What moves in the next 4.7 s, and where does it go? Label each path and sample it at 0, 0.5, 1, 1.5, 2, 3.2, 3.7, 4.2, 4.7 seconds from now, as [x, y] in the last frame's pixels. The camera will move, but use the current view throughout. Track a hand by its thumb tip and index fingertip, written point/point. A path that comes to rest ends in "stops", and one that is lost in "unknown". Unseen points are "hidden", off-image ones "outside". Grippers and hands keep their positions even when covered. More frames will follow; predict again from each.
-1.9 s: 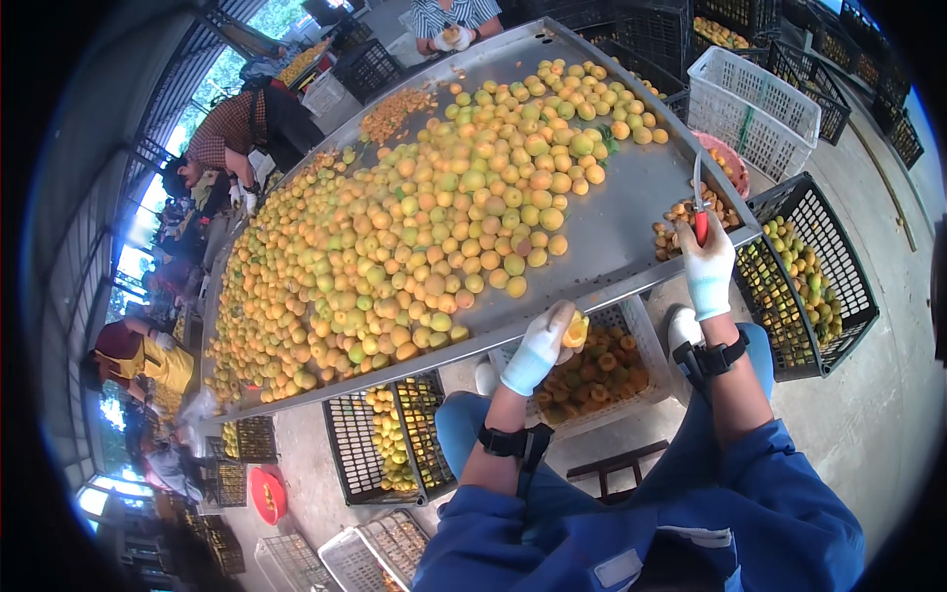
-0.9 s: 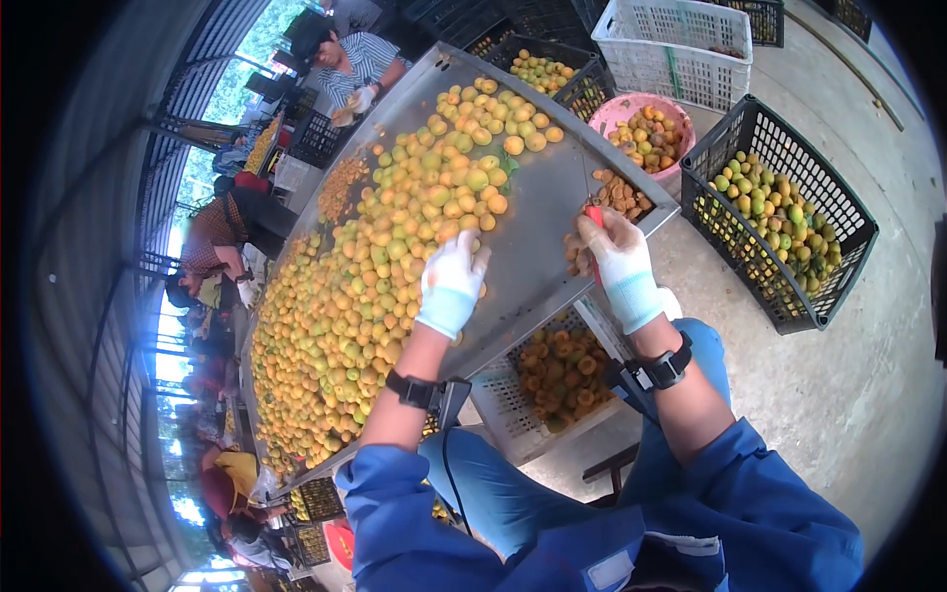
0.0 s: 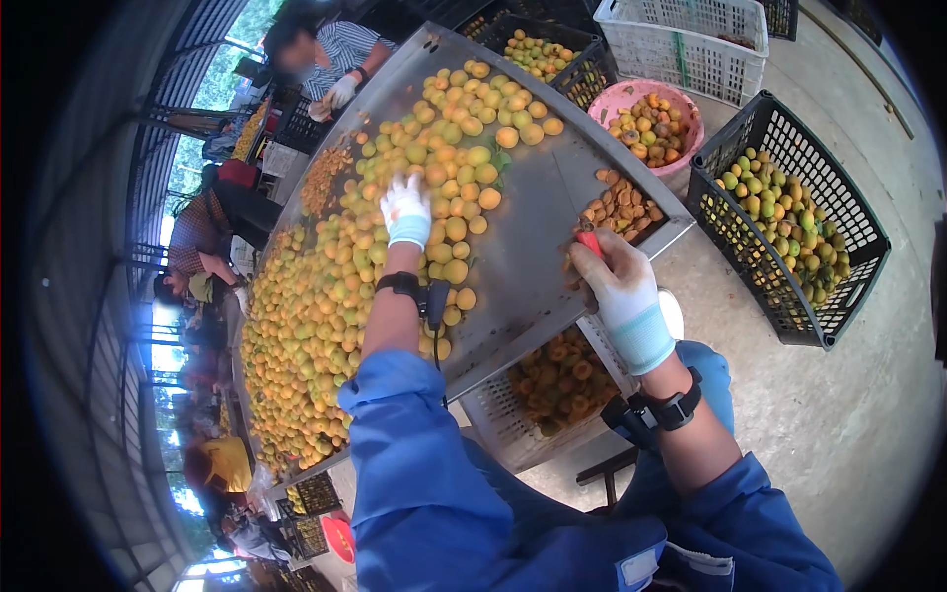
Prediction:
red-handled curved knife: [583, 235] [578, 242] [562, 261] [557, 252] [522, 270] [460, 375] [470, 376] stops
left hand: [429, 191]/[420, 173] [482, 213]/[488, 195] [437, 162]/[434, 149] [454, 157]/[434, 153] [420, 233]/[441, 235] [392, 361]/[425, 341] [396, 356]/[428, 333] [398, 360]/[413, 344] [396, 369]/[408, 350]
right hand: [574, 249]/[575, 258] [570, 256]/[570, 261] [550, 276]/[557, 273] [547, 267]/[551, 263] [516, 291]/[529, 284] [459, 388]/[471, 385] [465, 391]/[480, 385] stops

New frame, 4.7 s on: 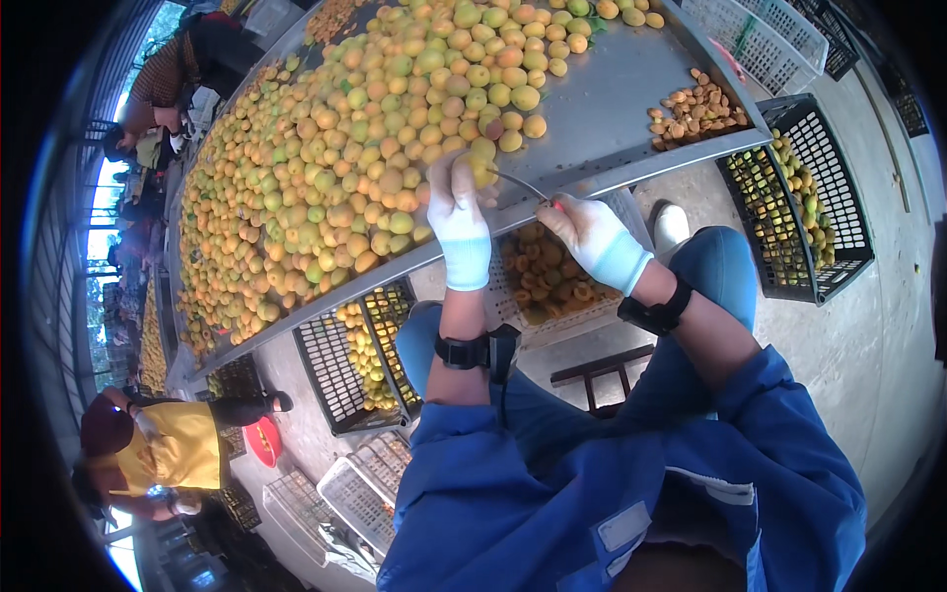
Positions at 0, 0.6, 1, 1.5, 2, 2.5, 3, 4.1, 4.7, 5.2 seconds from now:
yellow-orange apricot: [478, 169] [471, 168] [476, 169] [490, 171] [507, 172] [489, 170] [515, 175] [514, 175] [501, 170] [499, 180]
left hand: [461, 165]/[467, 154] [438, 167]/[462, 151] [453, 171]/[453, 153] [456, 170]/[504, 168] [474, 165]/[517, 162] [457, 167]/[484, 162] [478, 166]/[535, 170] [477, 169]/[521, 166] [463, 167]/[497, 161] [459, 163]/[503, 167]

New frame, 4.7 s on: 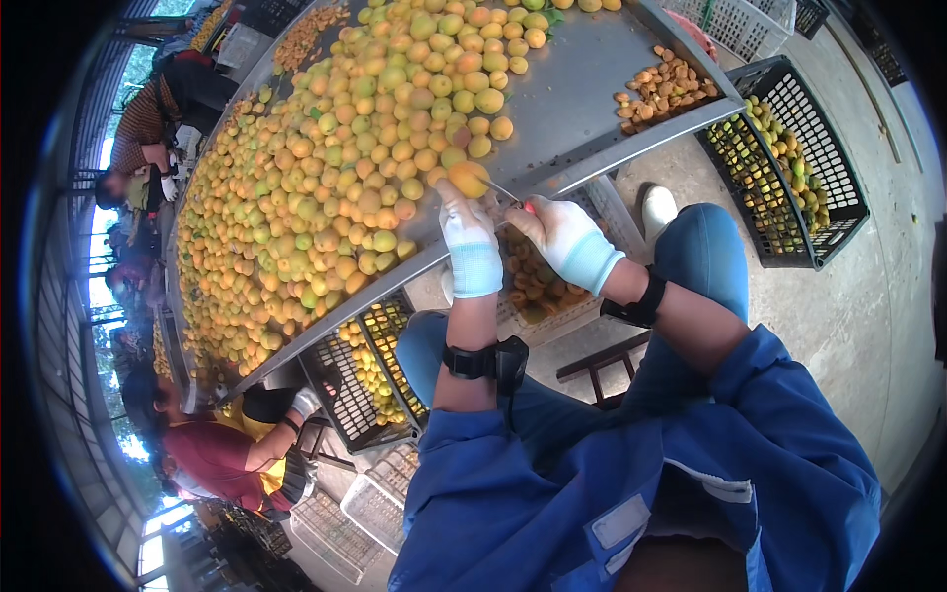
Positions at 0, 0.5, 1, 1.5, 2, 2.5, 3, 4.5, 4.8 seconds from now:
red-handled curved knife: [524, 204] [514, 214] [502, 214] [541, 180] [561, 153] [607, 151] [623, 160] [616, 160] [637, 147]
yellow-orange apricot: [469, 179] [468, 189] [466, 189] [519, 199] [475, 187] [464, 175] [497, 177] [508, 176] [490, 169]
brown apricot pit: hidden hidden hidden hidden hidden [465, 173] [493, 177] [505, 181] [596, 40]
left hand: [430, 183]/[465, 170] [425, 179]/[471, 176] [435, 179]/[460, 175] [497, 189]/[516, 178] [451, 186]/[470, 154] [483, 191]/[454, 154] [516, 196]/[488, 157] [519, 189]/[510, 155] [496, 175]/[488, 149]
right hand: [506, 215]/[528, 221] [500, 226]/[520, 228] [502, 223]/[492, 251] [513, 216]/[517, 190] [543, 177]/[539, 196] [580, 165]/[563, 171] [581, 152]/[574, 151] [581, 152]/[565, 156] [600, 134]/[589, 136]

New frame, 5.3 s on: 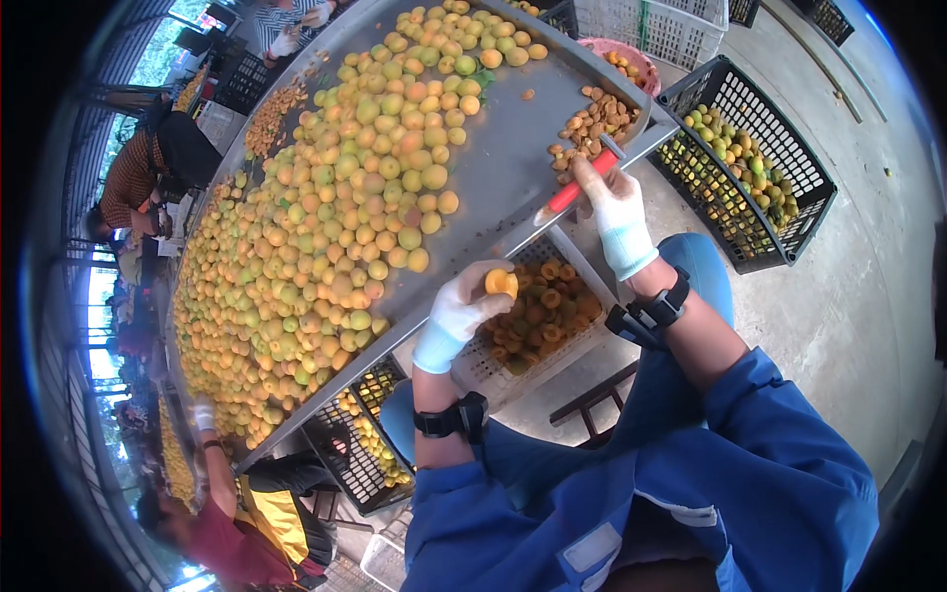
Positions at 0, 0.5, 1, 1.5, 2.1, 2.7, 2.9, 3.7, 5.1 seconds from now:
red-handled curved knife: [607, 158] [655, 126] [668, 120] [651, 119] [635, 116] [531, 171] [494, 215] [461, 267] [471, 264]
yellow-green apricot: hidden hidden hidden hidden hidden [388, 184] [390, 237] [386, 263] [424, 247]
left hand: [509, 298]/[509, 267] [514, 274]/[495, 241] [555, 102]/[526, 87] [598, 132]/[590, 106] [429, 101]/[417, 84] [356, 192]/[385, 168] [354, 242]/[398, 210] [356, 268]/[383, 247] [392, 256]/[420, 224]
right hand: [579, 162]/[573, 173] [639, 131]/[630, 148] [652, 120]/[644, 141] [638, 121]/[630, 143] [619, 118]/[610, 138] [525, 190]/[529, 198] [495, 231]/[505, 231] [460, 286]/[472, 273] [464, 277]/[485, 266]

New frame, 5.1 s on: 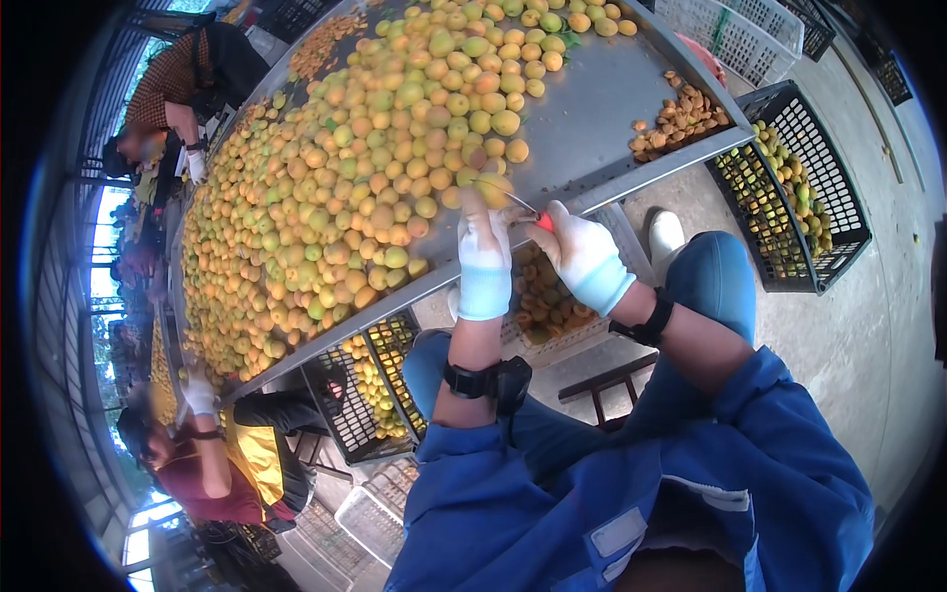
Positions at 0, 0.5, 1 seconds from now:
yellow-green apricot: [493, 189] [469, 189] [481, 196]
left hand: [460, 190]/[489, 165] [440, 190]/[469, 179] [442, 185]/[482, 182]

